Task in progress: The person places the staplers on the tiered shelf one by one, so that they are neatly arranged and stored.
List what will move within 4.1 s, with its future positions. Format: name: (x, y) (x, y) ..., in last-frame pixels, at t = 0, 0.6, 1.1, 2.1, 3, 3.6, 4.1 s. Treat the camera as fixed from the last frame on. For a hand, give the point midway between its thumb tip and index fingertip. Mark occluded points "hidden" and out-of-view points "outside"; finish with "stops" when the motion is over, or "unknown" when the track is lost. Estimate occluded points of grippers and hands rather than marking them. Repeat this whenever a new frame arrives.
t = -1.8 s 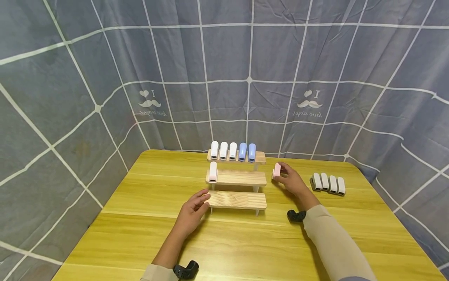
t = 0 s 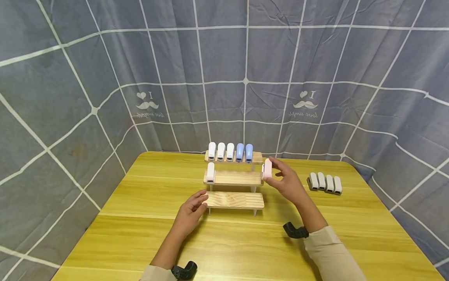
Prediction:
pink stapler: (267, 169) (251, 172) (236, 173) (221, 176) (221, 174) stops
right hand: (264, 168) (248, 170) (232, 173) (217, 175) (218, 173) (218, 172) (222, 174)

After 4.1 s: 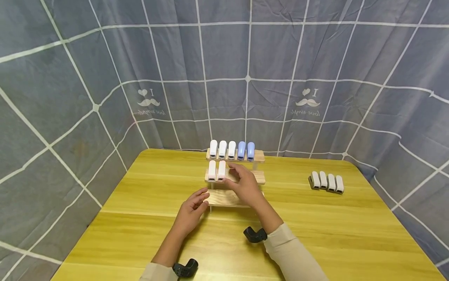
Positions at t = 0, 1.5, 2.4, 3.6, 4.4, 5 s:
right hand: (223, 172) (338, 180) (335, 184) (331, 183) (334, 182) (329, 180)

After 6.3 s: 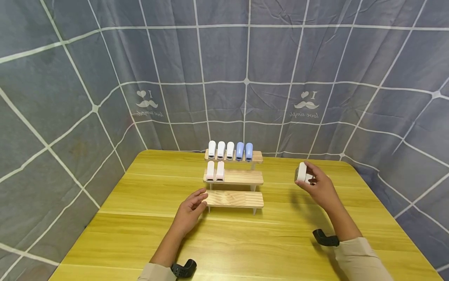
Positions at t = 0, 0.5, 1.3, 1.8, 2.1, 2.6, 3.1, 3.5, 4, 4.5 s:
white and green stapler: (301, 173) (292, 174) (268, 175) (256, 175) (250, 175) (240, 173) (233, 172) stops
right hand: (299, 172) (289, 173) (265, 174) (252, 173) (245, 174) (236, 173) (228, 172) stops

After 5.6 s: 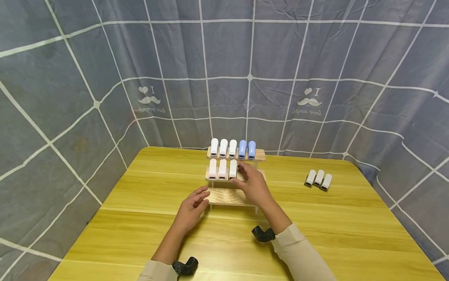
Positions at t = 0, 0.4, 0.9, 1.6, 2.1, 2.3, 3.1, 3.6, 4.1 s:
right hand: (231, 170) (243, 172) (275, 172) (318, 180) (328, 178) (327, 178) (323, 179) (325, 179) (327, 178)

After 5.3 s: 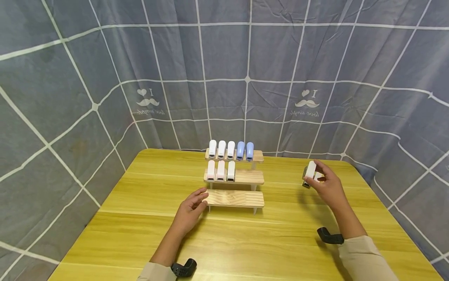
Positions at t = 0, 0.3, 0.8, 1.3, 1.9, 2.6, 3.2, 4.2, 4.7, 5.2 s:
white and green stapler: (310, 170) (302, 170) (287, 171) (267, 172) (250, 173) (241, 173) stops
right hand: (308, 169) (300, 169) (284, 169) (263, 170) (245, 172) (237, 173) stops

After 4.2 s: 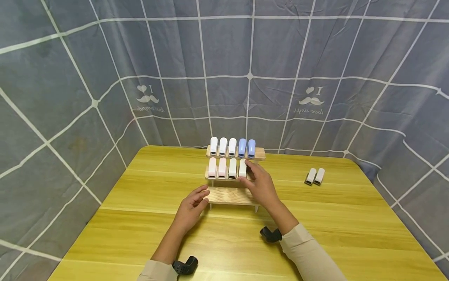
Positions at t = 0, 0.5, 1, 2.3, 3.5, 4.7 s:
right hand: (239, 170) (239, 170) (239, 170) (267, 174) (320, 173) (318, 175)

